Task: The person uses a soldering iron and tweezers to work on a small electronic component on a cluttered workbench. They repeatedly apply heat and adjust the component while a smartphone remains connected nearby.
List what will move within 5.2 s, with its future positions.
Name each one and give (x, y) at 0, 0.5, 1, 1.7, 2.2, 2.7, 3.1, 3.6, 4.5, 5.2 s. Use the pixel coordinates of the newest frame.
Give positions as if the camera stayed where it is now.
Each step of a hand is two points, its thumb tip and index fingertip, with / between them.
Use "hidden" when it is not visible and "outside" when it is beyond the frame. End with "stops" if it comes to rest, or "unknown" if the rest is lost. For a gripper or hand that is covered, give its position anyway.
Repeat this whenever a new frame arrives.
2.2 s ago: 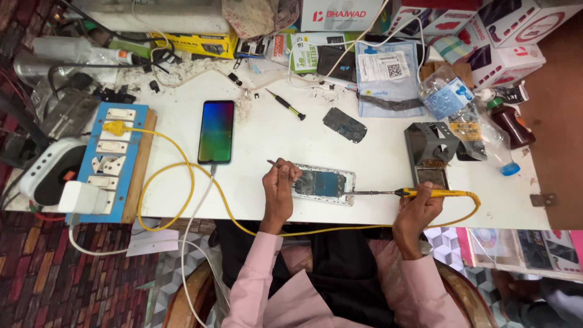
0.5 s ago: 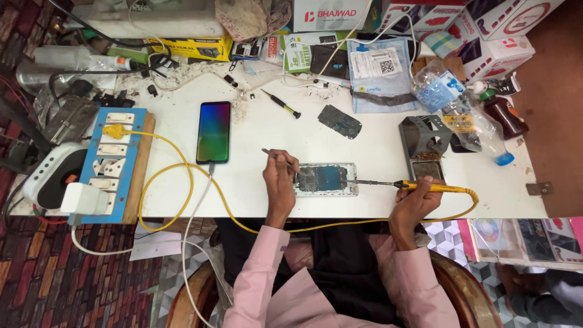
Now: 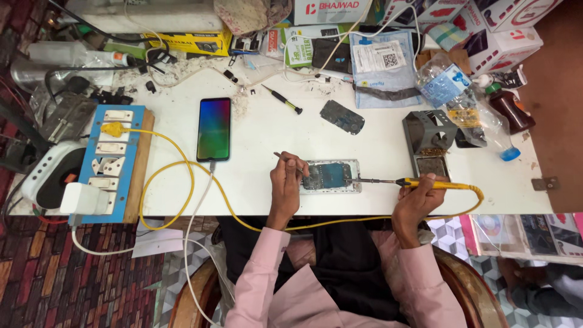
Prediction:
yellow soldering iron: (414, 183) (415, 174) (417, 176) (412, 176) (413, 179) (407, 178) (412, 178) (407, 176) (414, 169) (418, 181)
left hand: (291, 157)/(301, 168) (295, 162)/(302, 175) (295, 160)/(302, 174) (286, 159)/(293, 171) (285, 160)/(293, 176) (279, 154)/(288, 169) (281, 155)/(290, 171) (279, 154)/(287, 169) (280, 158)/(288, 175) (285, 157)/(296, 170)
right hand: (434, 173)/(424, 179) (433, 164)/(425, 174) (430, 166)/(421, 173) (426, 166)/(417, 173) (428, 169)/(418, 178) (423, 166)/(415, 174) (426, 167)/(418, 175) (421, 166)/(414, 173) (427, 162)/(417, 172) (438, 171)/(425, 178)

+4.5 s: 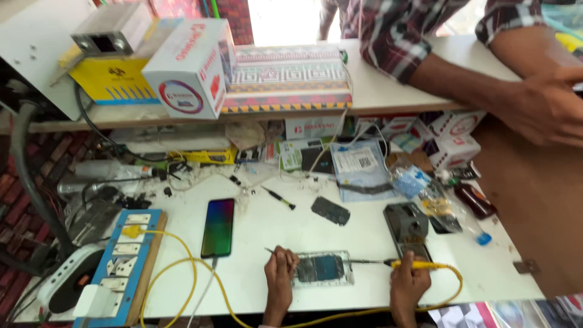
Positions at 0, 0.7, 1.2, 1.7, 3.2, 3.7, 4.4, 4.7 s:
yellow soldering iron: (400, 263) (406, 275) (404, 274) (403, 272) (399, 270) (401, 273) (407, 278) (409, 282)
metal tweezers: (278, 255) (281, 262) (285, 265) stops
right hand: (409, 256)/(403, 266) (420, 264)/(412, 272) (414, 263)/(407, 271) (413, 261)/(407, 273) (408, 260)/(403, 270) (410, 262)/(406, 271) (422, 268)/(415, 275) (425, 272)/(417, 279)

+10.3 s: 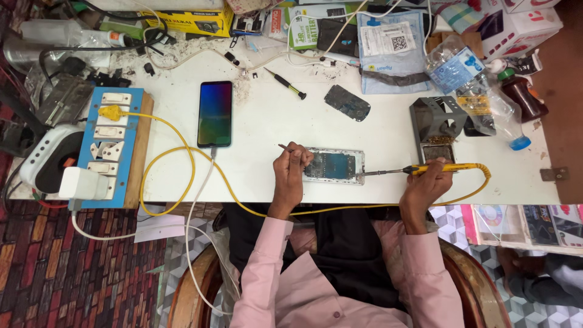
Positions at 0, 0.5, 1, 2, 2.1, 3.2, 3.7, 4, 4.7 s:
yellow soldering iron: (419, 169) (422, 174) (423, 176) (426, 180) (427, 179) (425, 172) stops
right hand: (443, 158)/(427, 166) (450, 166)/(433, 171) (451, 168)/(435, 173) (454, 175)/(440, 179) (454, 174)/(439, 179) (450, 164)/(435, 168) (448, 164)/(433, 167) (446, 162)/(433, 166) (452, 167)/(440, 169)

